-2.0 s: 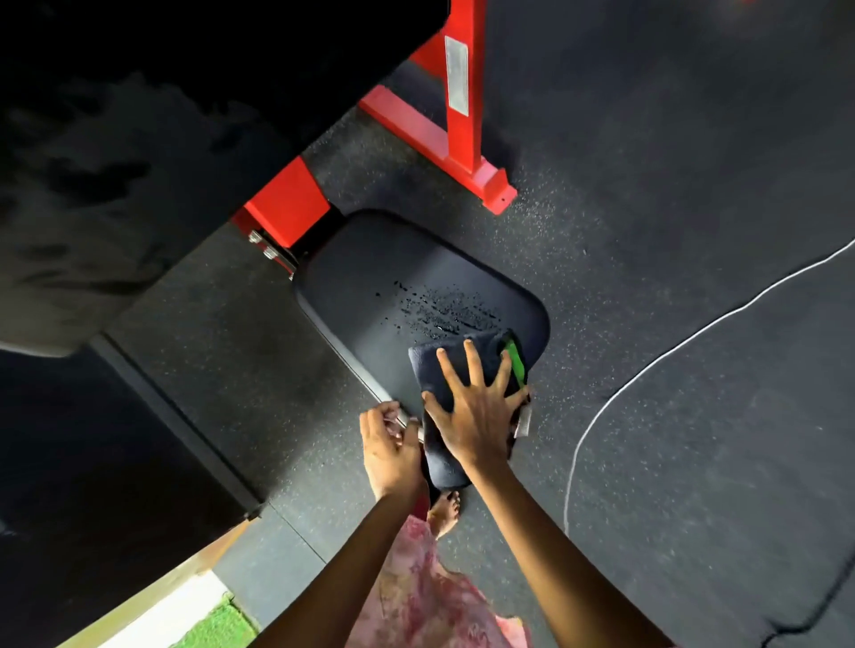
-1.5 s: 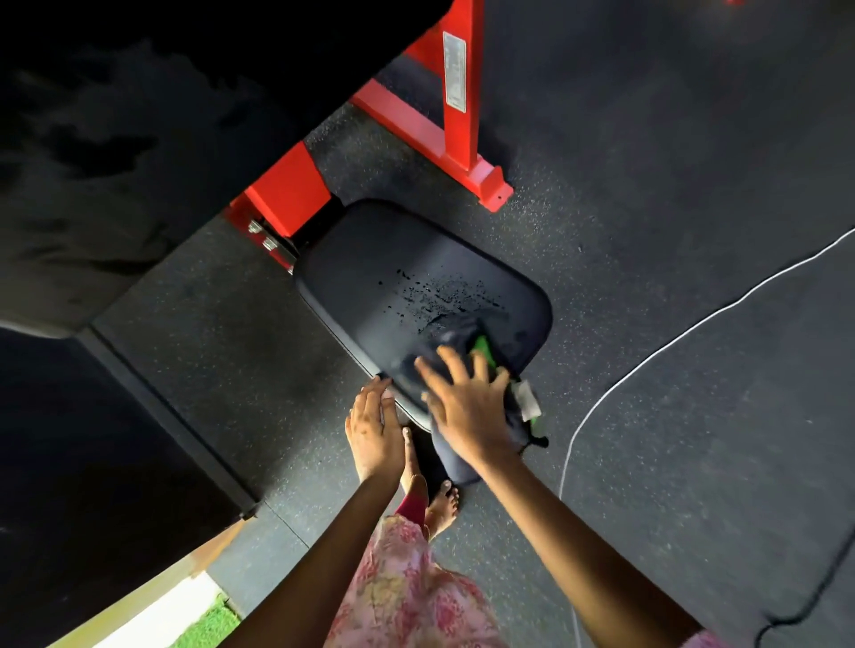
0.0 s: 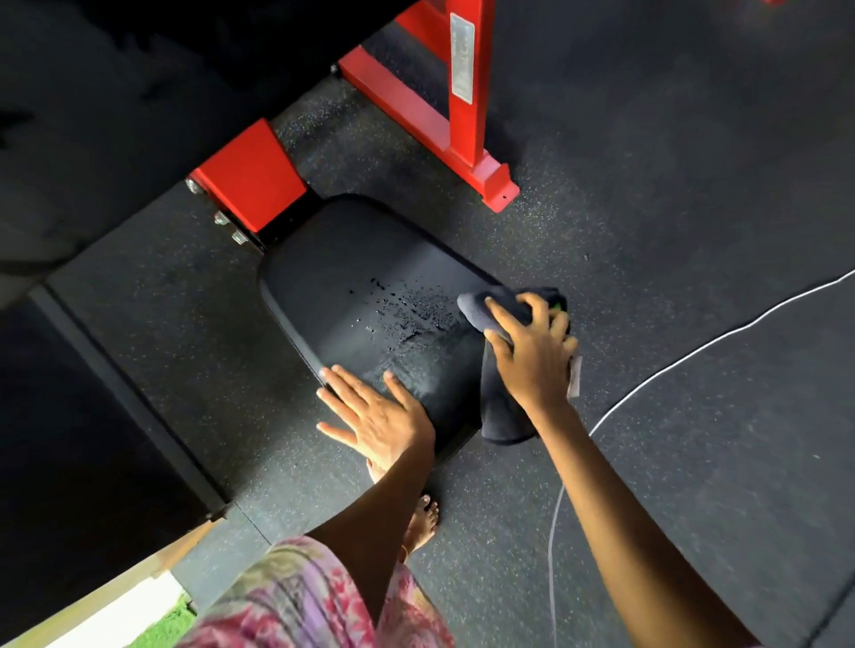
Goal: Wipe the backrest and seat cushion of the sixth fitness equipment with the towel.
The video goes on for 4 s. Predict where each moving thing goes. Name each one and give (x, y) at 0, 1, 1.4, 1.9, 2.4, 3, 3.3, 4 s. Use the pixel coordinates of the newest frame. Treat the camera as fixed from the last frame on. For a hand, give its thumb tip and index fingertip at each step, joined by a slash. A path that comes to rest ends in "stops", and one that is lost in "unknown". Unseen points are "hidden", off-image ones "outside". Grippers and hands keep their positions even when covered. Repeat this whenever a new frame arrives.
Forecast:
dark gray towel with green lining: (514, 358) (479, 347) (446, 310) (448, 308) (421, 274) (363, 251) (360, 258) (356, 299)
right hand: (493, 329)/(494, 302) (428, 346)/(411, 319) (397, 305)/(380, 276) (405, 309)/(385, 290) (375, 267)/(358, 247) (314, 231)/(300, 208) (311, 248)/(289, 229) (317, 324)/(287, 325)

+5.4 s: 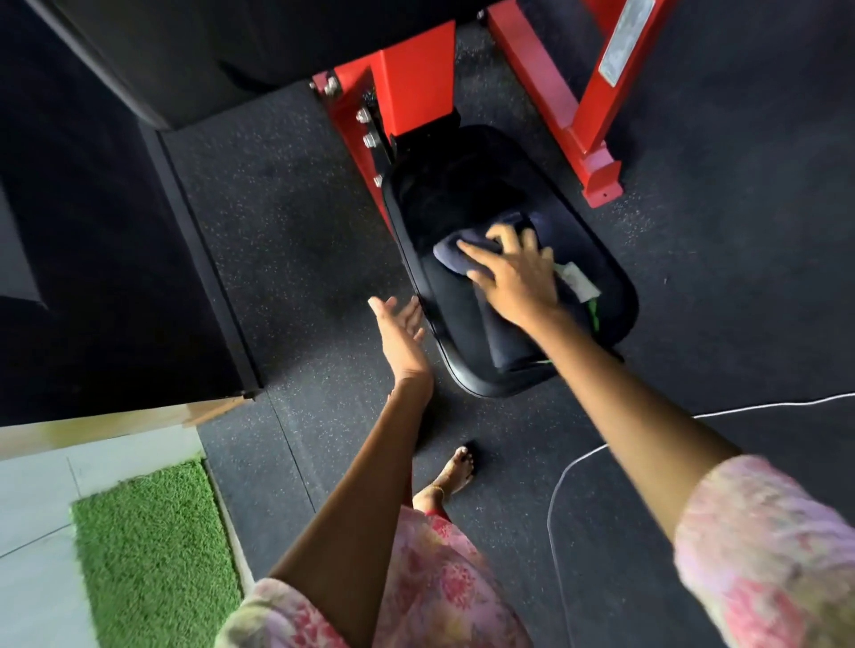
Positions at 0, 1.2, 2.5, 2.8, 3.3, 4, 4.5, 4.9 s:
dark gray towel with green lining: (518, 294) (582, 275) (506, 191) (560, 236) (608, 328) (562, 352) (556, 350) (581, 341)
left hand: (373, 302)/(397, 298) (498, 257)/(452, 228) (514, 252)/(447, 227) (513, 254)/(446, 227) (509, 260)/(449, 227) (508, 257)/(451, 225) (477, 251)/(465, 249) (469, 261)/(460, 256)
right hand: (475, 274)/(465, 243) (544, 241)/(537, 211) (477, 146)/(475, 117) (543, 176)/(553, 164) (629, 285)/(642, 277) (578, 313)/(600, 299) (546, 311)/(569, 285) (574, 296)/(597, 271)

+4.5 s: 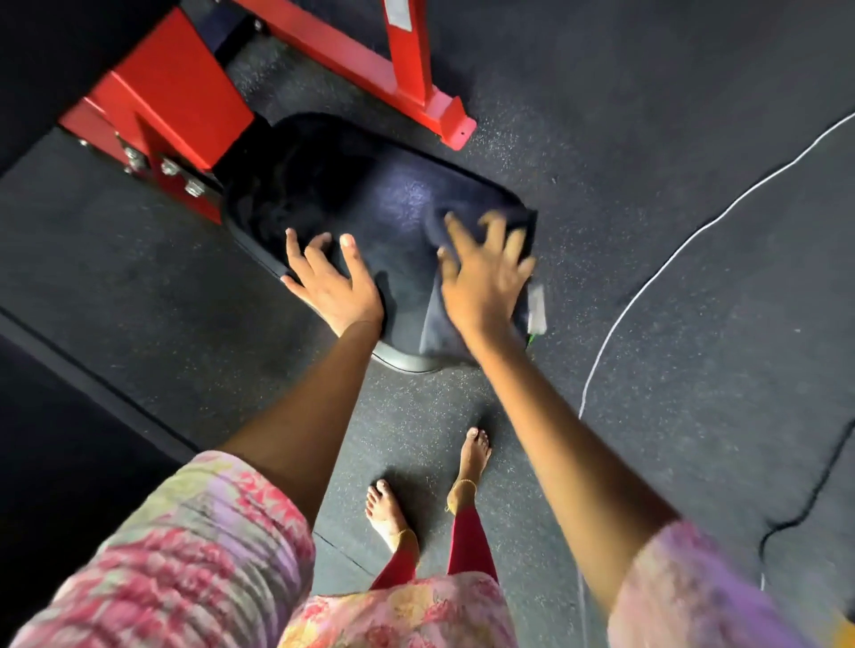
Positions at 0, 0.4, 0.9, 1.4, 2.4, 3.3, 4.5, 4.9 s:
dark gray towel with green lining: (474, 287) (493, 266) (457, 359) (444, 373) (404, 359) (361, 324) (303, 205) (321, 177)
left hand: (342, 236)/(337, 241) (344, 250)/(336, 250) (342, 284)/(340, 259) (319, 283)/(335, 269) (302, 274)/(236, 240) (178, 251)/(216, 234) (200, 213)/(215, 216) (206, 207)/(217, 217)
right hand: (443, 257)/(451, 221) (462, 228)/(469, 194) (446, 378)/(404, 354) (409, 374)/(381, 352) (376, 353)/(341, 331) (330, 316)/(292, 292) (244, 189)/(230, 172) (271, 151)/(263, 129)

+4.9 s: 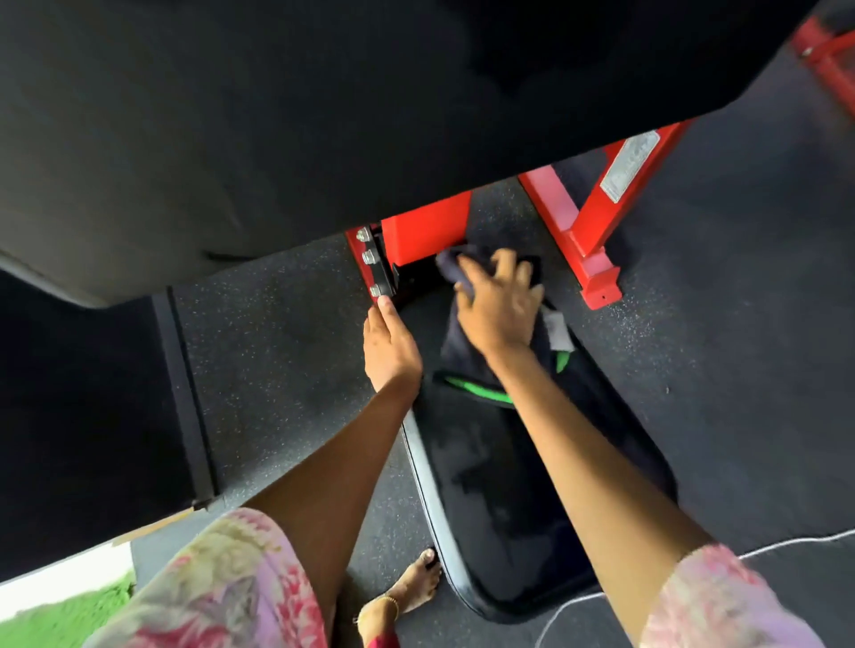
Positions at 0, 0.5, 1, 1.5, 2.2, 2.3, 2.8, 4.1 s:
dark gray towel with green lining: (492, 331) (497, 417) (505, 509) (519, 563) (550, 602) (503, 613) (520, 596) (625, 453)
left hand: (379, 303)/(378, 305) (391, 304)/(384, 311) (410, 295)/(376, 303) (474, 318)/(437, 294) (567, 448)/(568, 399) (586, 464)/(599, 423) (591, 468)/(598, 422) (594, 489)/(579, 398)
right hand: (464, 286)/(469, 263) (454, 392)/(450, 349) (458, 478)/(446, 429) (472, 528)/(457, 485) (556, 559)/(577, 518) (529, 589)/(561, 560) (563, 567)/(605, 555) (605, 387)/(603, 351)

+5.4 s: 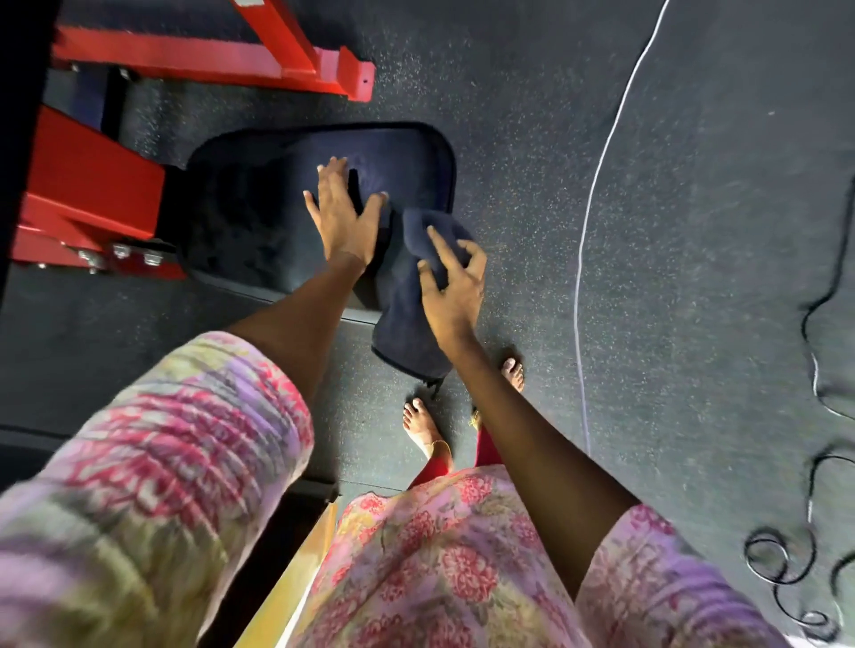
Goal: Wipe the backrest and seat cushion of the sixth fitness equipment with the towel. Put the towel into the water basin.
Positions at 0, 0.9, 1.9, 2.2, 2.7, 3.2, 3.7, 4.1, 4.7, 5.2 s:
dark gray towel with green lining: (421, 291) (633, 114) outside outside outside outside outside outside outside hidden
left hand: (376, 193)/(345, 163) (667, 18)/(657, 29) outside outside outside outside unknown
right hand: (419, 266)/(428, 232) (734, 37)/(665, 78) outside outside outside outside unknown

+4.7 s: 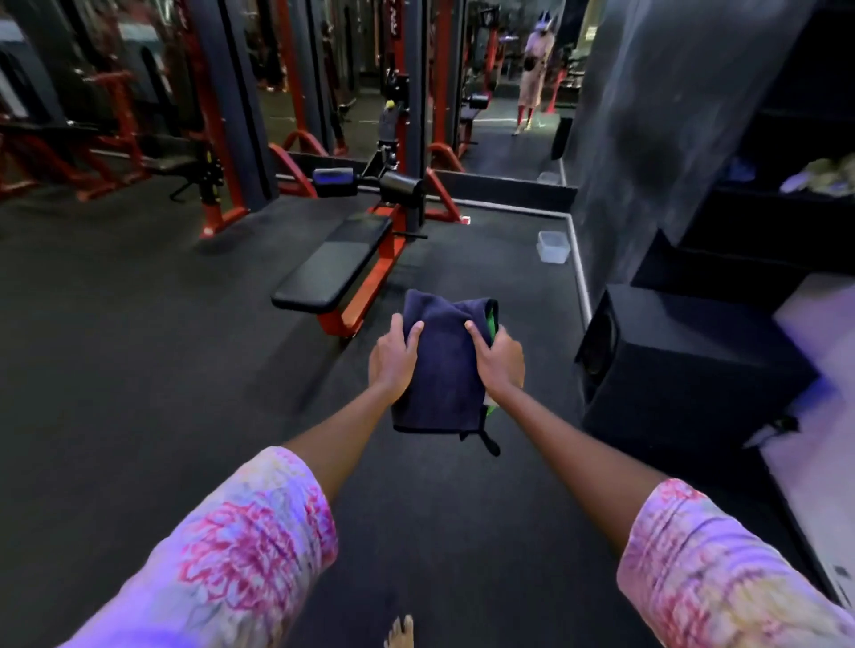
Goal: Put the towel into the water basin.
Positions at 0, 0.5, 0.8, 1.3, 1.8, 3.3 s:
dark gray towel with green lining: (444, 363) (475, 245) (503, 200) (521, 171) (551, 151) (576, 167)
left hand: (418, 319)/(407, 331) (458, 216)/(451, 227) (493, 174)/(486, 182) (512, 152)/(506, 160) (545, 139)/(540, 139) (573, 165)/(568, 163)
right hand: (471, 315)/(482, 335) (493, 217)/(500, 238) (520, 176)/(524, 194) (534, 153)/(538, 168) (562, 136)/(562, 143) (583, 164)/(585, 166)

